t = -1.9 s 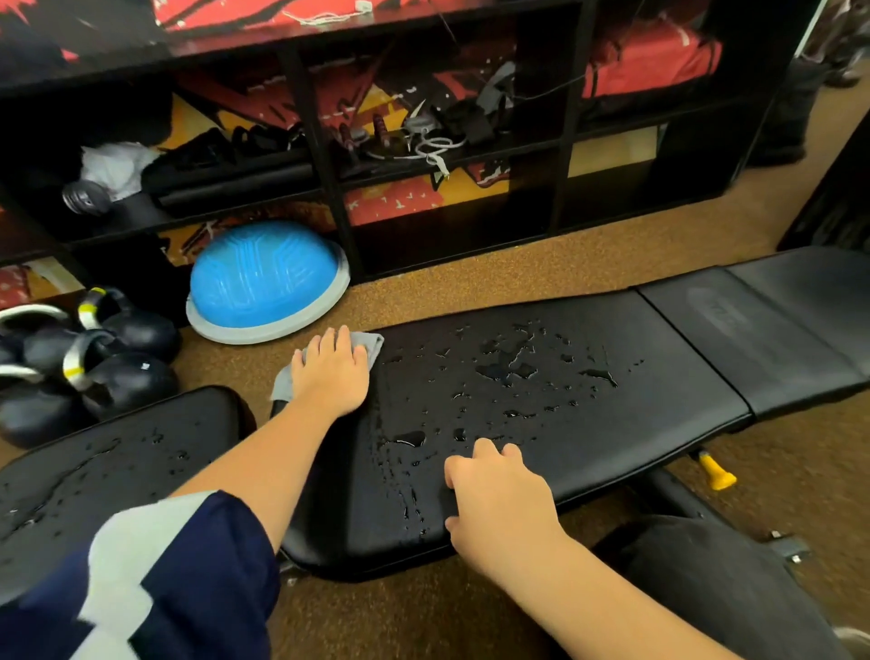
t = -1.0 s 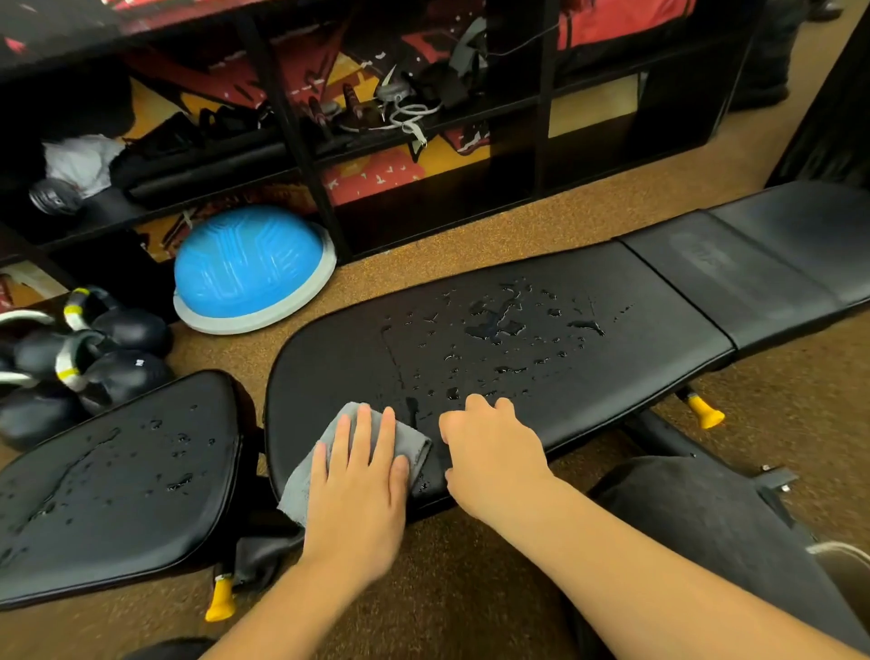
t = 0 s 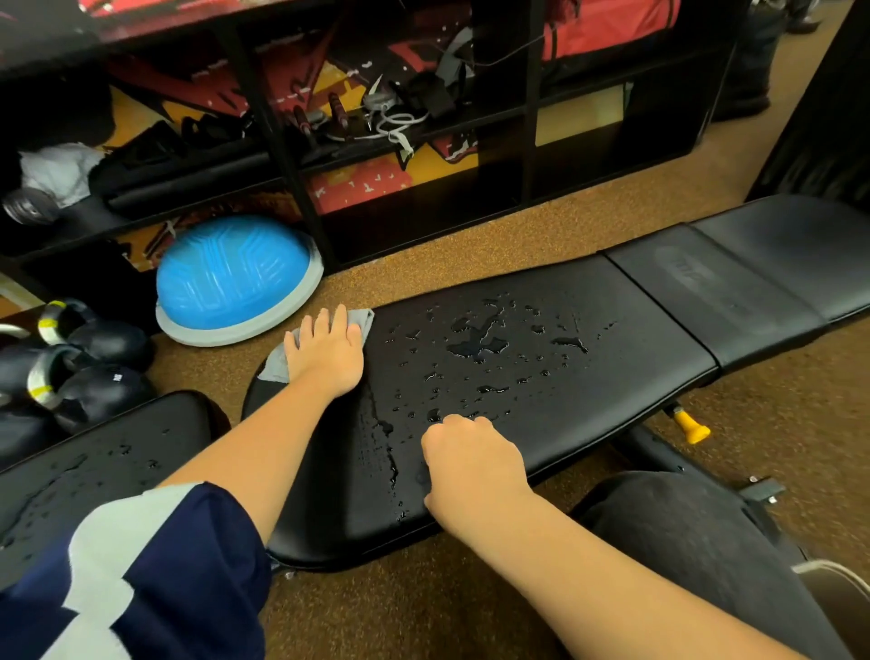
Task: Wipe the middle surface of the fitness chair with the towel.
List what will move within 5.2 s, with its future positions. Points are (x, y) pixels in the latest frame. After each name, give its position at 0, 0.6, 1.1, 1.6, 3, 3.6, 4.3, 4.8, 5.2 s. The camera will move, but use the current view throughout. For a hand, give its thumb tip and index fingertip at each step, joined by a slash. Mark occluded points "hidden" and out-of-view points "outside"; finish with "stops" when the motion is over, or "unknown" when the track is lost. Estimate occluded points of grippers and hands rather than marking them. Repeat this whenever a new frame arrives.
gray towel: (318, 347) (346, 497) (341, 474) (331, 360) (377, 512) (475, 459) (325, 488) (413, 477) (444, 416)
left hand: (349, 324)/(337, 305) (400, 488)/(378, 442) (385, 459)/(368, 407) (365, 337)/(347, 313) (337, 465)/(344, 446) (287, 426)/(300, 420) (252, 378)/(270, 367) (312, 385)/(325, 384) (352, 398)/(363, 400)
right hand: (436, 487)/(434, 450) (466, 486)/(450, 445) (461, 491)/(449, 447) (435, 493)/(431, 449) (396, 472)/(397, 466) (447, 439)/(467, 391) (277, 494)/(280, 439) (384, 486)/(377, 421) (400, 417)/(427, 370)

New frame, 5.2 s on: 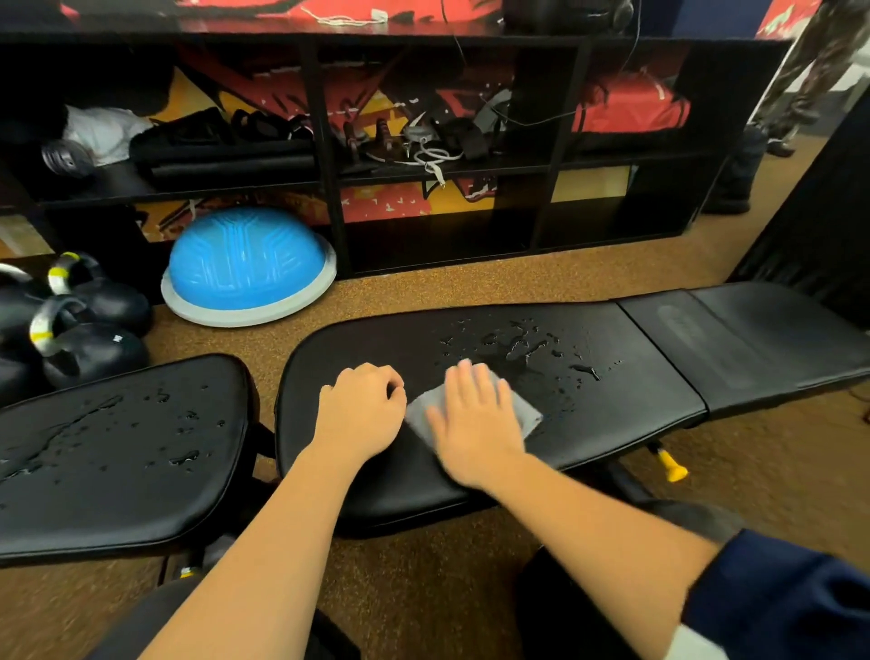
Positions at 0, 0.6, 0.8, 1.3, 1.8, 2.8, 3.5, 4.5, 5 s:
gray towel: (473, 414) (452, 407) (409, 453) (437, 462) (458, 449) (454, 337) (408, 443) (465, 328) (475, 399)
left hand: (398, 382)/(404, 387) (390, 362)/(400, 358) (381, 355)/(393, 350) (393, 384)/(421, 379) (450, 420)/(457, 405) (373, 359)/(370, 346) (361, 348)/(364, 342) (372, 352)/(377, 347) (378, 349)/(383, 345)
right hand: (437, 407)/(459, 372) (408, 403)/(425, 360) (367, 494)/(372, 414) (462, 469)/(436, 447) (462, 385)/(449, 381) (421, 349)/(430, 320) (416, 478)/(386, 436) (438, 335)/(444, 309) (476, 429)/(453, 392)

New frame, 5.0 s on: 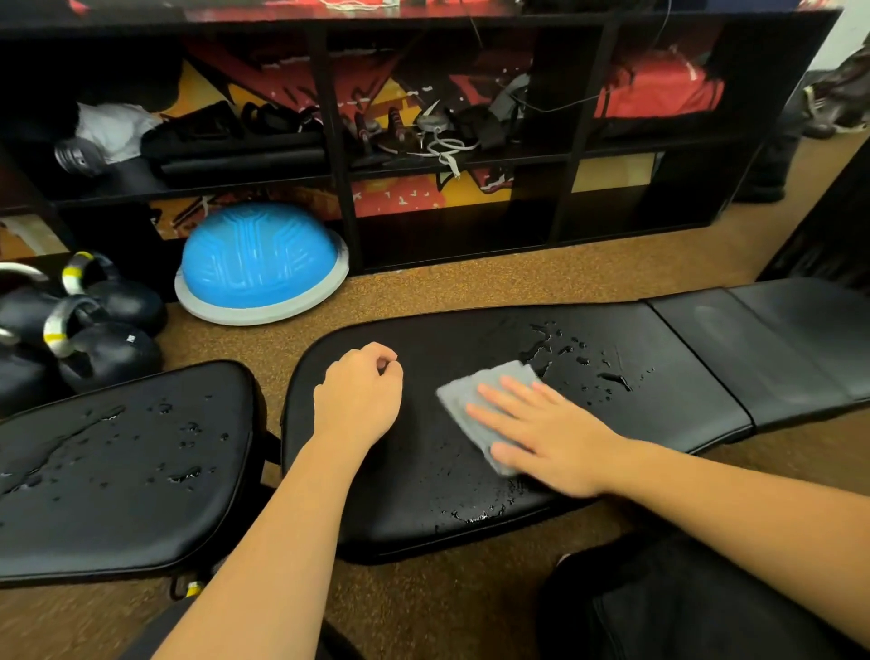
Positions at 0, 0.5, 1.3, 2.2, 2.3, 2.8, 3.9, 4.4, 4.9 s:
gray towel: (495, 414) (575, 439) (589, 415) (555, 408) (558, 412) (549, 378) (606, 331) (613, 353) (641, 424)
left hand: (389, 359)/(395, 353) (405, 375)/(408, 367) (455, 397)/(458, 389) (597, 413)/(569, 373) (605, 423)/(582, 378) (585, 390)/(587, 353) (643, 335)/(637, 309) (648, 359)/(648, 329) (675, 450)/(694, 412)
right hand: (495, 447)/(470, 405) (593, 476)/(554, 433) (595, 444)/(564, 408) (694, 358)/(685, 337) (706, 357)/(701, 337) (708, 356)/(699, 333) (707, 356)/(698, 333) (731, 346)/(699, 335) (720, 349)/(696, 336)

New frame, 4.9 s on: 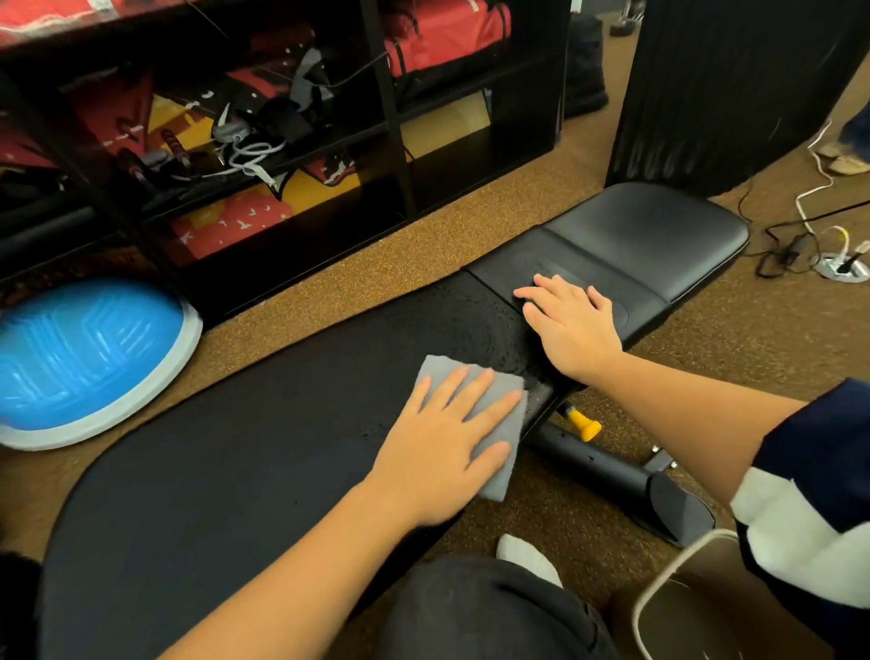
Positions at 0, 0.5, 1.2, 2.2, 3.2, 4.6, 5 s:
gray towel: (466, 425) (326, 510) (355, 359) (445, 447) (374, 482) (275, 590) (194, 625)
left hand: (503, 442)/(515, 389) (363, 518)/(366, 448) (388, 353)/(376, 321) (492, 454)/(484, 398) (427, 493)/(416, 426) (269, 562)/(268, 557) (106, 546)/(103, 514)
right hand: (534, 302)/(515, 292) (527, 313)/(515, 294) (526, 313)/(515, 294) (528, 313)/(516, 294) (528, 314)/(517, 297) (271, 558)/(274, 556) (173, 555)/(136, 492)

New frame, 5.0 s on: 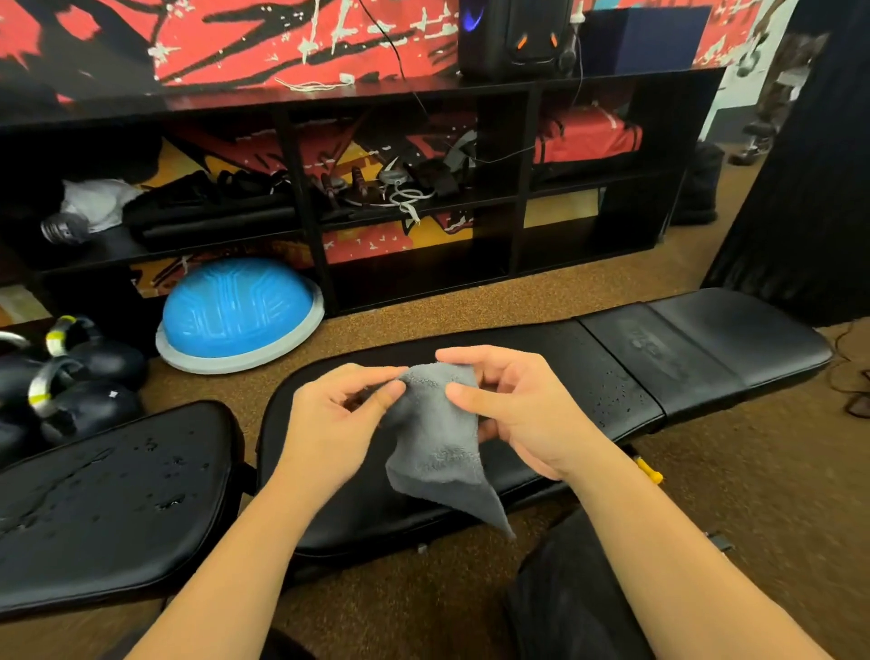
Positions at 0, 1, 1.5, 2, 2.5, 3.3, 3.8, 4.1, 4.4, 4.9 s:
gray towel: (440, 438) (444, 489) (448, 501) (402, 481) (414, 463) (405, 449) (413, 487) (410, 501) (408, 504) (404, 477)
left hand: (396, 388)/(407, 367) (370, 390)/(395, 387) (394, 406)/(412, 387) (361, 399)/(372, 410) (326, 381)/(332, 401) (315, 394)/(325, 395) (380, 423)/(403, 413) (371, 402)/(387, 387) (361, 385)/(375, 378) (378, 457)/(404, 404)
right hand: (451, 392)/(438, 358) (433, 435)/(488, 456) (416, 404)/(477, 439) (424, 469)/(475, 459) (447, 451)/(479, 436) (488, 385)/(479, 377) (408, 408)/(399, 399) (395, 435)/(385, 423) (398, 454)/(385, 427) (418, 411)/(397, 409)

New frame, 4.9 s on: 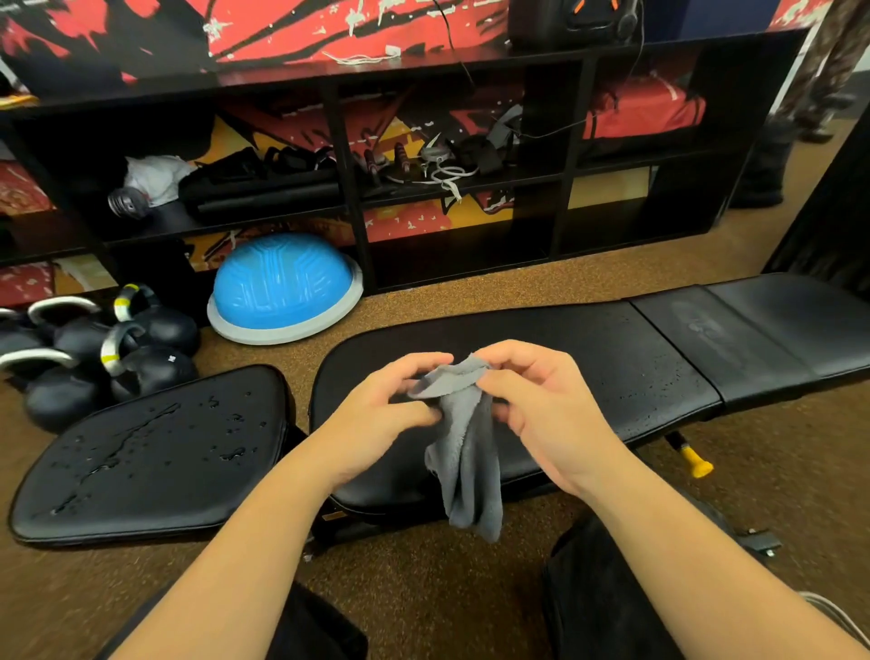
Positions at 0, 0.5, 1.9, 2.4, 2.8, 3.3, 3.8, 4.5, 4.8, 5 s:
gray towel: (462, 438) (464, 423) (470, 441) (457, 423) (455, 433) (443, 429) (448, 425) (522, 428) (523, 446) (521, 427)
left hand: (435, 419)/(460, 370) (416, 364)/(426, 369) (440, 428)/(466, 386) (427, 398)/(438, 386) (426, 409)/(440, 376) (393, 388)/(415, 387) (397, 378)/(418, 337) (487, 413)/(482, 407) (469, 386)/(464, 375) (456, 381)/(456, 372)
right hand: (478, 375)/(460, 370) (504, 361)/(490, 358) (465, 388)/(448, 431) (471, 396)/(456, 381) (479, 399)/(460, 382) (490, 384)/(472, 379) (482, 355)/(432, 386) (532, 404)/(533, 389) (486, 408)/(502, 381) (463, 426)/(480, 391)

